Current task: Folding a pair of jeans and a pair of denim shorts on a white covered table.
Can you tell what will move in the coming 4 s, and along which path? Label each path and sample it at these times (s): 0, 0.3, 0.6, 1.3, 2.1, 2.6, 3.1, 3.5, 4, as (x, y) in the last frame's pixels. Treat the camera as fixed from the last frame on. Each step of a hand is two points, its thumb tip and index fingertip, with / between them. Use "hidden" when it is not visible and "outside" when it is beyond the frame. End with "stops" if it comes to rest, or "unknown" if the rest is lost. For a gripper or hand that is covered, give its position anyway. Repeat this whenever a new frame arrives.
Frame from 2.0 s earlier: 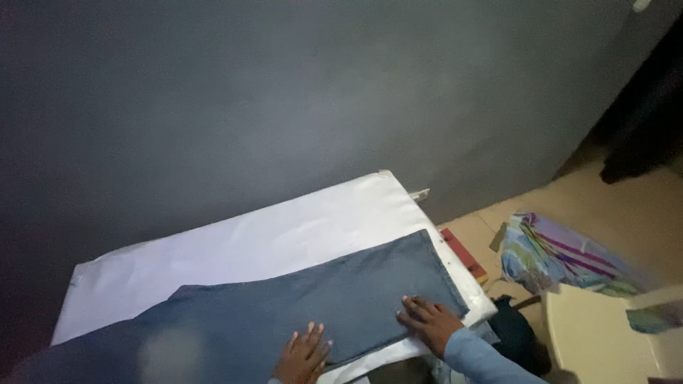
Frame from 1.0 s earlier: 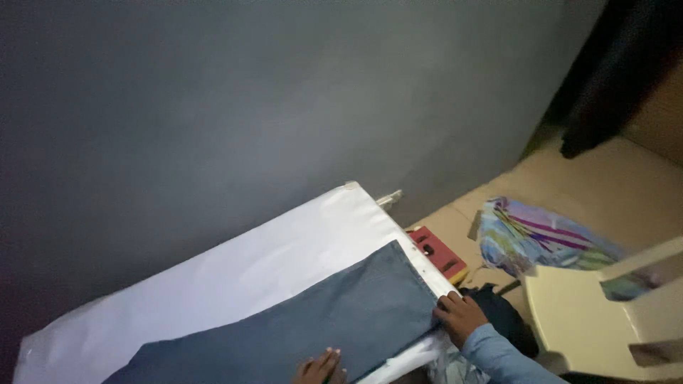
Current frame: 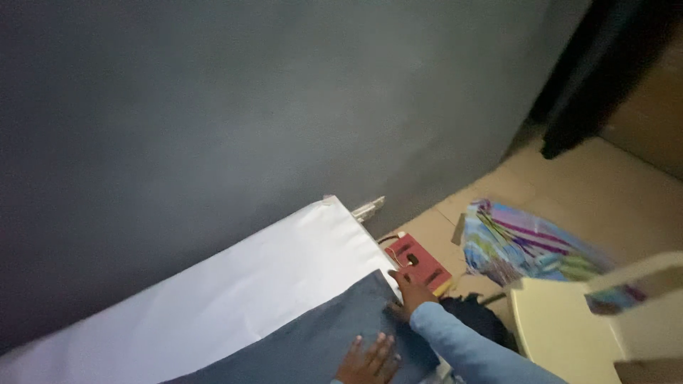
blue jeans: (293, 357) outside outside outside outside outside outside outside outside
left hand: (389, 369)/(392, 353) (413, 345)/(409, 335) (412, 340)/(406, 329) (423, 353)/(418, 349) (380, 353)/(371, 344) unknown
right hand: (391, 306)/(391, 274) (385, 283)/(390, 273) (380, 287)/(380, 285) (396, 292)/(391, 272) (370, 274)/(375, 269) (258, 327)/(266, 309) (250, 362)/(243, 345) (288, 370)/(280, 326) (298, 357)/(312, 344)

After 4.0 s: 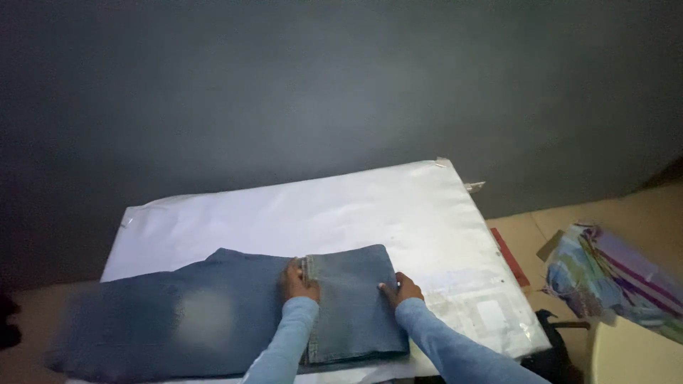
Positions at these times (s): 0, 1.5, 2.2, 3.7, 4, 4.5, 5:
blue jeans: (245, 311) (302, 295) (268, 302) (294, 296) (309, 286) (352, 264) (328, 269)
left hand: (316, 280)/(299, 260) (342, 260)/(341, 252) (317, 298)/(306, 264) (401, 340)/(391, 284) (418, 335)/(405, 273) (432, 284)/(394, 251) (351, 298)/(323, 291)
right hand: (380, 285)/(393, 281) (359, 263)/(355, 241) (353, 301)/(356, 264) (370, 253)/(383, 233) (383, 239)/(396, 224) (388, 205)/(397, 182) (348, 242)/(353, 217)

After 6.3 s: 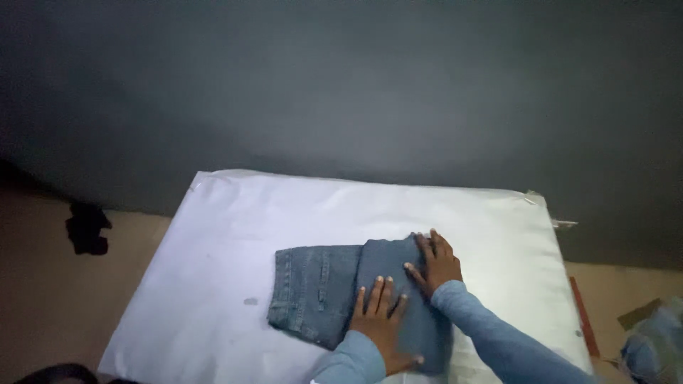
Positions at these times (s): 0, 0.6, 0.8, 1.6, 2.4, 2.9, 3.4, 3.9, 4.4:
blue jeans: (363, 297) (363, 296) (367, 293) (332, 268) (324, 276) (324, 276) (334, 284) (328, 321) outside
left hand: (418, 351)/(400, 288) (400, 370)/(407, 314) (407, 378)/(409, 311) (309, 308)/(290, 278) (332, 305)/(292, 274) (329, 300)/(289, 276) (312, 272)/(296, 277) (298, 304)/(295, 304) outside
right hand: (406, 265)/(419, 231) (420, 268)/(449, 252) (421, 260)/(452, 241) (340, 250)/(354, 220) (297, 270)/(285, 241) (293, 249)/(295, 218) (356, 263)/(382, 253) (345, 297)/(350, 287) (291, 352)/(284, 336)

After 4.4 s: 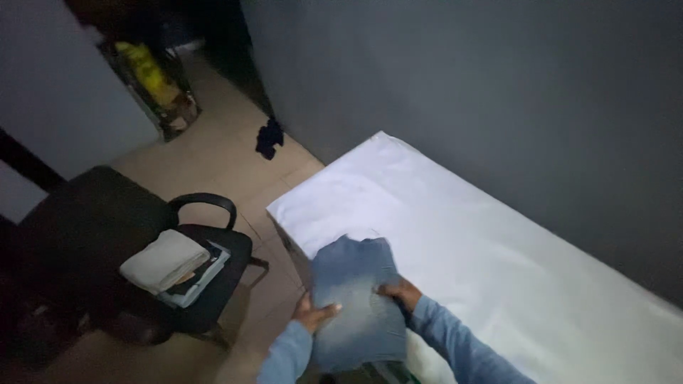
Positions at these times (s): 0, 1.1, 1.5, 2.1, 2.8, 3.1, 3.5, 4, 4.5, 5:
blue jeans: (356, 302) (160, 254) (160, 259) (127, 239) (110, 212) (110, 212) (110, 212) hidden hidden hidden
left hand: (340, 303)/(321, 288) (177, 279)/(165, 276) (172, 282)/(150, 286) (180, 286)/(168, 280) (201, 285)/(201, 287) (221, 267)/(218, 260) (250, 256)/(254, 245) (350, 321)/(360, 311) outside outside
right hand: (381, 287)/(377, 276) (207, 245)/(220, 227) (235, 249)/(230, 239) (221, 247)/(216, 237) (261, 254)/(261, 246) (262, 248)/(263, 237) (289, 279)/(303, 272) outside outside outside

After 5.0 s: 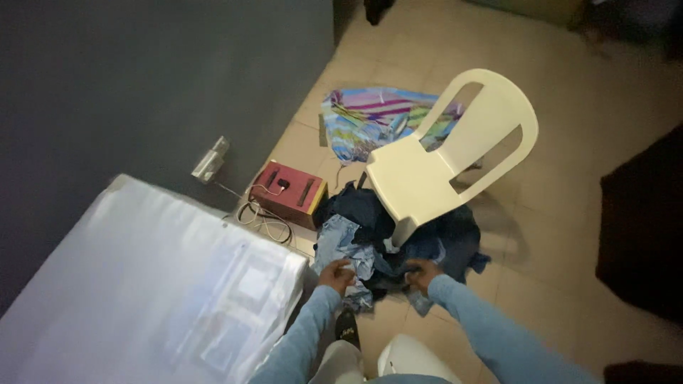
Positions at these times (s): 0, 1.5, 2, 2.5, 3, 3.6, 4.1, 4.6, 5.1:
light blue ripped denim shorts: (344, 252) (325, 261) (318, 260) (340, 238) (322, 191) (210, 275) (181, 317) (171, 317) (173, 317)
left hand: (352, 274)/(349, 264) (336, 258)/(325, 251) (326, 248)/(324, 246) (355, 214)/(356, 208) (314, 169)/(306, 160) (60, 306)/(7, 286) outside outside outside
right hand: (407, 278)/(406, 264) (363, 258)/(364, 249) (382, 278)/(383, 273) (377, 237)/(385, 212) (323, 179)/(324, 162) (153, 270)/(145, 250) (150, 315)/(137, 292) (73, 270)/(73, 252) (85, 355)/(63, 330)

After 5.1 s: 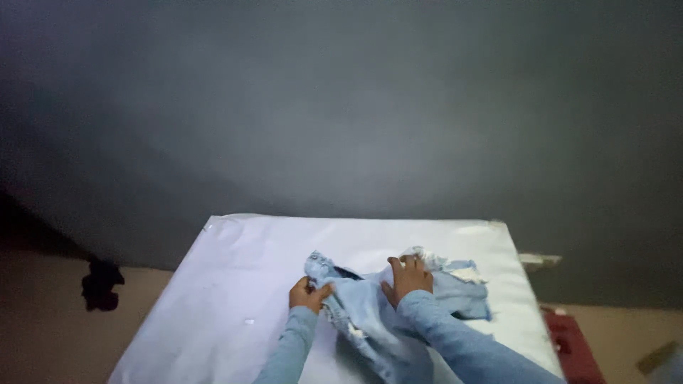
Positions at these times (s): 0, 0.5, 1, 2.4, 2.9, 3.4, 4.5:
light blue ripped denim shorts: (386, 313) (365, 323) (364, 343) (344, 294) (348, 297) (337, 275) (337, 281)
left hand: (330, 287)/(318, 283) (323, 262)/(308, 266) (276, 323)/(284, 317) (287, 271)/(276, 263) (315, 250)/(311, 257) (284, 254)/(270, 254) (264, 323)/(252, 287)
right hand: (382, 284)/(390, 259) (372, 312)/(389, 288) (413, 306)/(429, 328) (414, 262)/(427, 265) (396, 263)/(410, 262) (413, 256)/(438, 254) (399, 311)/(418, 308)

